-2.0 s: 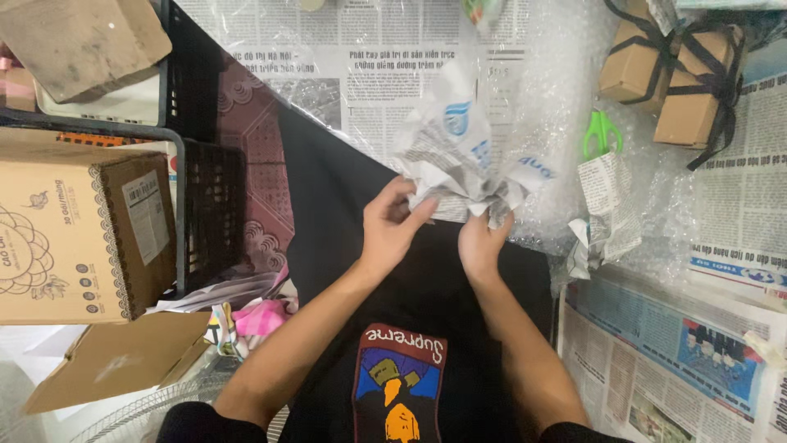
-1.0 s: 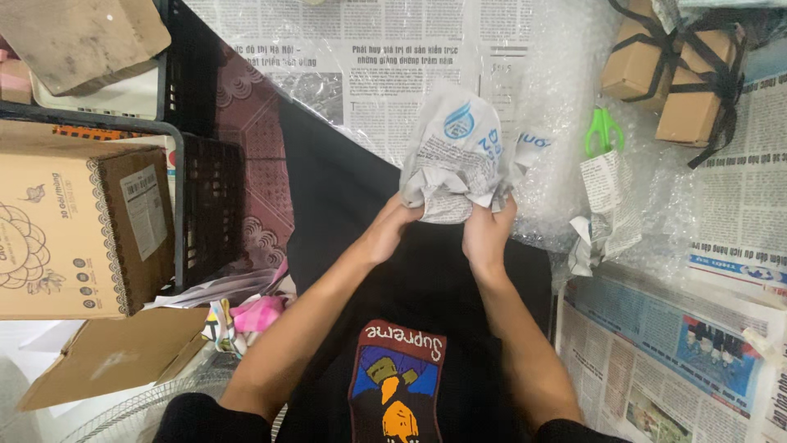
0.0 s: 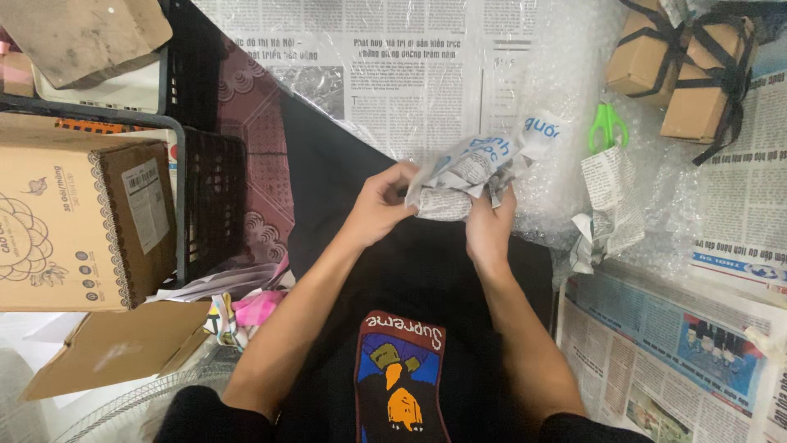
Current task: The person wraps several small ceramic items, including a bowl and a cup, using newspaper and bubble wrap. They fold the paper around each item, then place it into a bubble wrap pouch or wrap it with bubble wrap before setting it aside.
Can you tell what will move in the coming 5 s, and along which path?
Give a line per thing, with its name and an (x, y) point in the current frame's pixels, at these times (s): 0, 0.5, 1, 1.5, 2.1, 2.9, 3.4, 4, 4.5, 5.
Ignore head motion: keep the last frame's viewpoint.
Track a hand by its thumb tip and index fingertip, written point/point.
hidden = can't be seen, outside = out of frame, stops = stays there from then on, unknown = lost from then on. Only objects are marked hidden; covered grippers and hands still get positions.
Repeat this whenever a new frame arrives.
newspaper sheet with blue logo: (465, 176) (447, 199) (476, 173) (446, 205) (423, 206) (435, 210) (456, 230) (404, 189) (417, 148) (450, 96)
left hand: (420, 205)/(424, 187) (420, 204)/(414, 194) (432, 220)/(429, 167) (441, 216)/(444, 197) (423, 194)/(436, 184) (447, 216)/(446, 206) (470, 254)/(467, 213) (420, 154)/(413, 166) (443, 113)/(427, 121) (490, 74)/(477, 64)
right hand: (474, 180)/(479, 162) (467, 196)/(472, 183) (486, 181)/(487, 166) (462, 190)/(452, 181) (433, 215)/(447, 197) (467, 198)/(459, 190) (504, 180)/(478, 207) (447, 204)/(431, 182) (425, 197)/(437, 158) (440, 141)/(447, 103)

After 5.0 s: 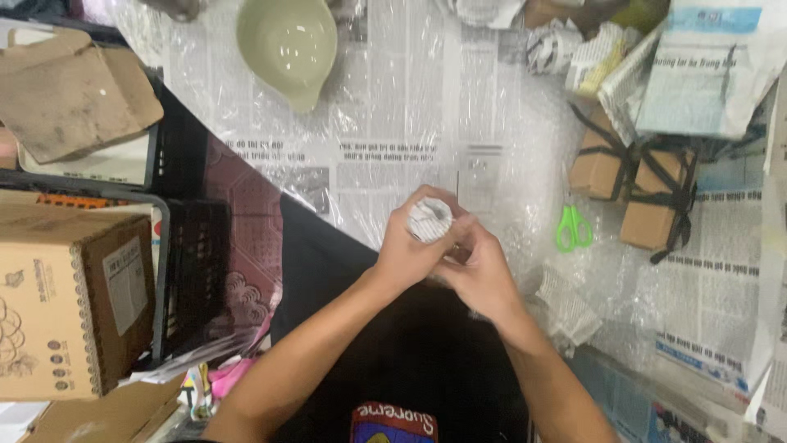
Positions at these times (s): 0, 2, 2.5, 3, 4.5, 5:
newspaper sheet with black headline: hidden outside (426, 63) (428, 152) (433, 121) (434, 128)
left hand: (467, 217)/(456, 202) outside (327, 29)/(305, 6) (376, 137)/(389, 121) (431, 159)/(427, 145) (462, 189)/(458, 125)

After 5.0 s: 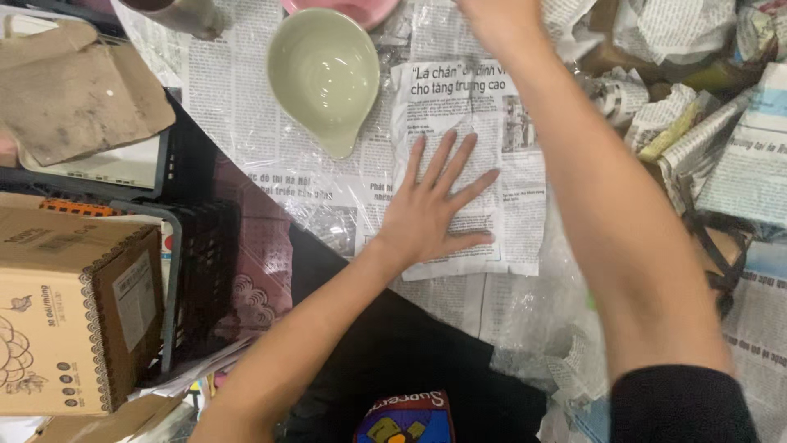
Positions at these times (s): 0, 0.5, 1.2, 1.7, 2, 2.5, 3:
newspaper sheet with black headline: (467, 169) (477, 183) (465, 213) (448, 261) (431, 259) (453, 276) (460, 287)
small clear glass: hidden hidden (437, 273) (435, 336) (427, 329) (424, 339) (430, 339)
left hand: (492, 244)/(495, 169) (493, 256)/(493, 179) (413, 280)/(366, 225) (388, 331)/(371, 277) (373, 344)/(394, 328) (405, 338)/(404, 325) (407, 357)/(410, 338)

